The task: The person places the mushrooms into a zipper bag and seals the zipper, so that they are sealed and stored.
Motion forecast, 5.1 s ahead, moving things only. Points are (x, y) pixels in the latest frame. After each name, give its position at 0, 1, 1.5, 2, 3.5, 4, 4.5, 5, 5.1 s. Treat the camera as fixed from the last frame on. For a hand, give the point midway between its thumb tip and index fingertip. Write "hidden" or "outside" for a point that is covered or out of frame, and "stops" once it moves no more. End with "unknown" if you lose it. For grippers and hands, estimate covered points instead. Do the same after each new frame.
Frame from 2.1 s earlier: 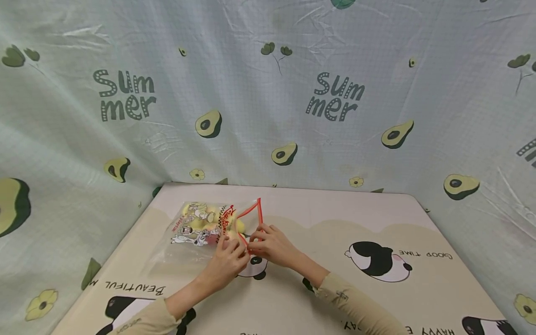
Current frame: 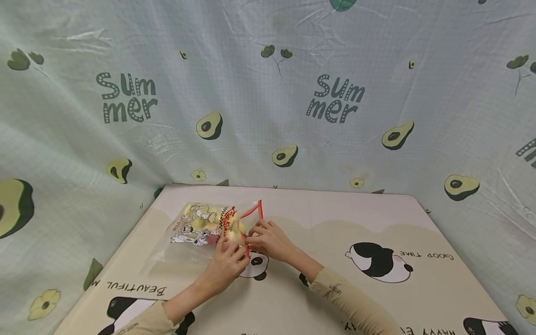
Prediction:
right hand: (243, 246) (243, 244) (244, 240) (244, 237) (247, 234) (249, 232) stops

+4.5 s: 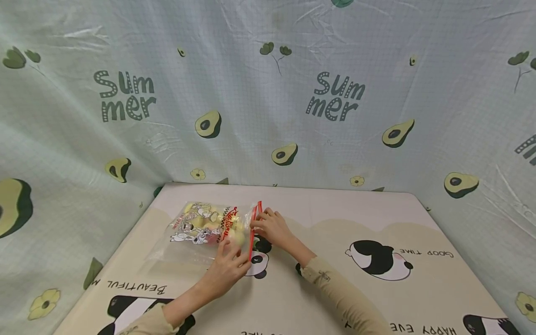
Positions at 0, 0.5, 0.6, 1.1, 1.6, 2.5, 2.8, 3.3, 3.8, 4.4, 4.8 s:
right hand: (249, 230) (250, 229) (250, 229) (251, 227) (253, 225) (256, 220) (256, 218) (257, 216) stops

